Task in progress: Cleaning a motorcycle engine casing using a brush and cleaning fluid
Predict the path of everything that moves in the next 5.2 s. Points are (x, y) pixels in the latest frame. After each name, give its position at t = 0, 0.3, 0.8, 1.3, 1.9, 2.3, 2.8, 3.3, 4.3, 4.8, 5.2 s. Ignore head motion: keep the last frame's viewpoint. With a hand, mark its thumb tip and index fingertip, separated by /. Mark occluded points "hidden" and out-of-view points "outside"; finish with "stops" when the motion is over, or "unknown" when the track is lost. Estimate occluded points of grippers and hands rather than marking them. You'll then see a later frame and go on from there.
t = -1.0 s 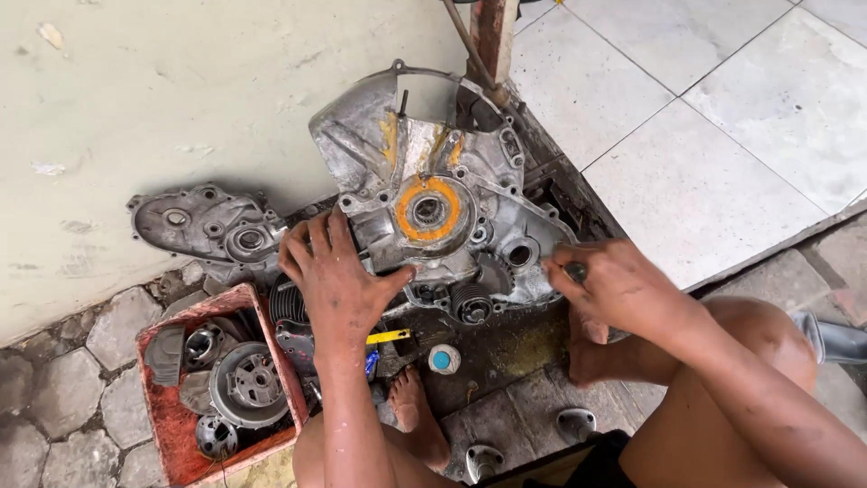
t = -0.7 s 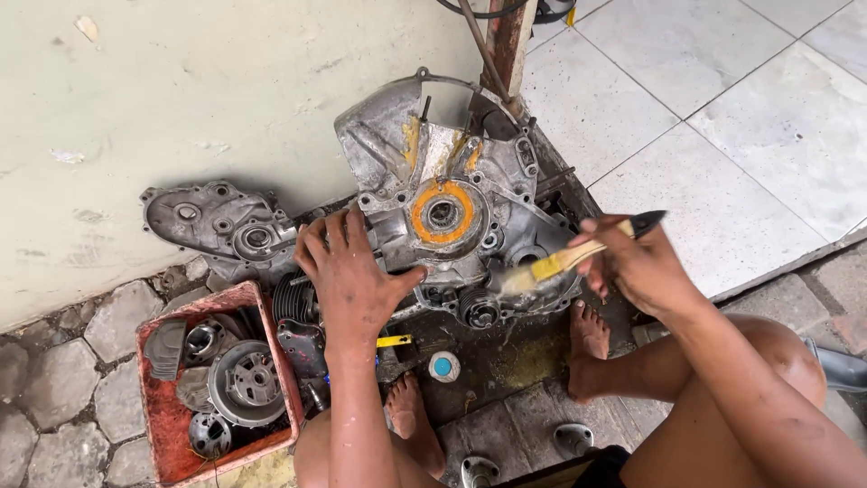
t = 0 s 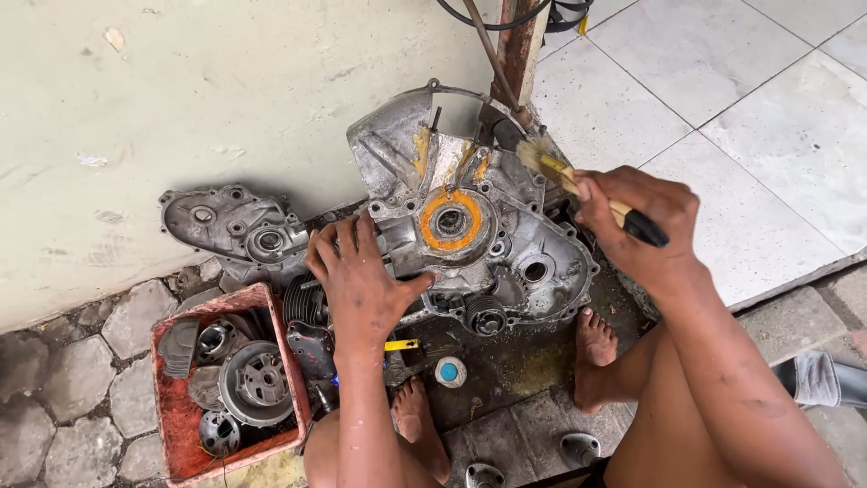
paintbrush with wooden black-tipped handle: (591, 194) (573, 208) (591, 216) (596, 221) (571, 194) (544, 230) (555, 225) (562, 252) (562, 240) (558, 272) (575, 280)
right hand: (586, 181)/(575, 200) (564, 197)/(562, 219) (591, 196)/(582, 231) (596, 202)/(599, 240) (570, 191)/(558, 207) (540, 224)/(537, 248) (547, 231)/(537, 225) (556, 258)/(547, 255) (551, 246)/(550, 229) (539, 282)/(534, 272) (563, 289)/(566, 288)

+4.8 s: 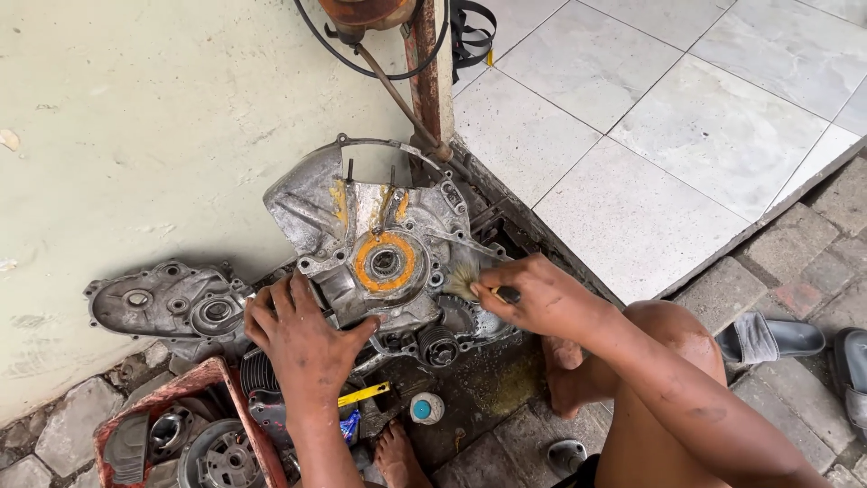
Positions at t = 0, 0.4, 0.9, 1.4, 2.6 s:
paintbrush with wooden black-tipped handle: (488, 289) (508, 292) (504, 311) (483, 345) (515, 298)
right hand: (471, 302)/(467, 293) (499, 303)/(502, 301) (490, 310)/(505, 331) (487, 388)/(467, 350) (498, 304)/(491, 299)

